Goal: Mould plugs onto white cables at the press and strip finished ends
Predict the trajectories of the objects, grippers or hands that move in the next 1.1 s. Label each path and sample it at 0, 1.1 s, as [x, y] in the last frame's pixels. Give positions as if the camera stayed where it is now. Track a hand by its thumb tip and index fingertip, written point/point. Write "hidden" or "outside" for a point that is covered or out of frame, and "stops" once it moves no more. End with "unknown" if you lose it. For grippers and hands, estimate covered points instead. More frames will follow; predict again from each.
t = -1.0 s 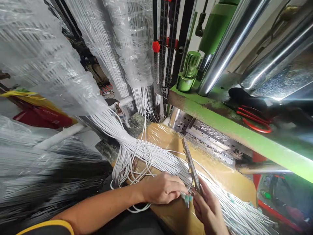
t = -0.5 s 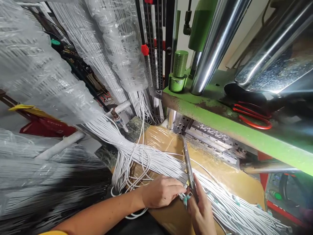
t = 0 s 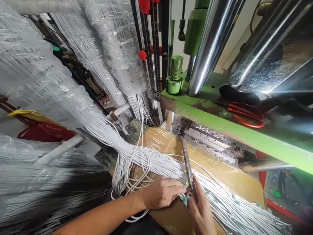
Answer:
small bunch of white cables: [138, 183] [148, 206]
left hand: [177, 192]/[186, 194] [179, 176]/[182, 179]
right hand: [189, 192]/[192, 174] [185, 187]/[192, 174]

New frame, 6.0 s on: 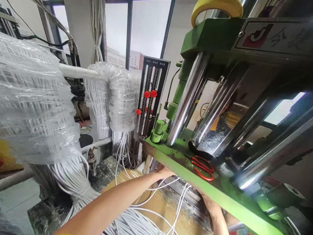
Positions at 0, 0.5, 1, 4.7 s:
small bunch of white cables: hidden [176, 211] [176, 208] [165, 222]

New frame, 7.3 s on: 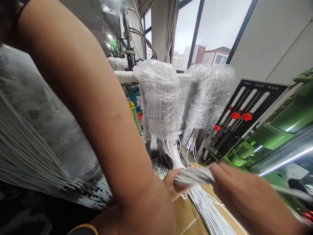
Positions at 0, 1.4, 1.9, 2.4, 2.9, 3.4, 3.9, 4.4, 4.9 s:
thick bundle of white cables: [192, 176] [197, 154] [197, 166] stops
left hand: [197, 183]/[194, 182] [202, 157]/[198, 150] outside outside outside outside outside outside outside
right hand: [211, 177]/[211, 179] outside outside outside outside unknown

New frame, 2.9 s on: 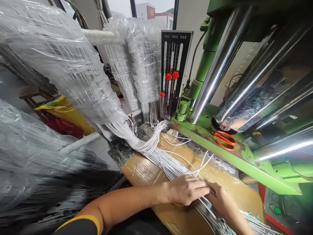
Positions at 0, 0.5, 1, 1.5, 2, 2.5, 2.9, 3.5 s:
small bunch of white cables: [188, 183] [197, 180] [193, 174] [179, 189] [172, 200] [174, 209] [162, 214] [160, 208]
left hand: [200, 197]/[205, 193] [204, 184]/[212, 184] [207, 185]/[200, 191] [195, 212]/[187, 215] [196, 204]/[187, 219] [189, 202]/[184, 211] [192, 203]/[178, 212] [199, 201]/[190, 210]

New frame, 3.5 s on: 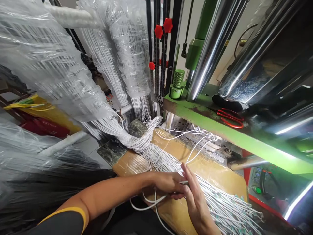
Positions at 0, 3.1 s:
small bunch of white cables: [194, 151] [186, 145]
small bunch of white cables: [154, 201] [168, 165]
left hand: [191, 191]/[183, 200] [166, 142]/[170, 147]
right hand: [196, 181]/[194, 164] [211, 161]/[210, 170]

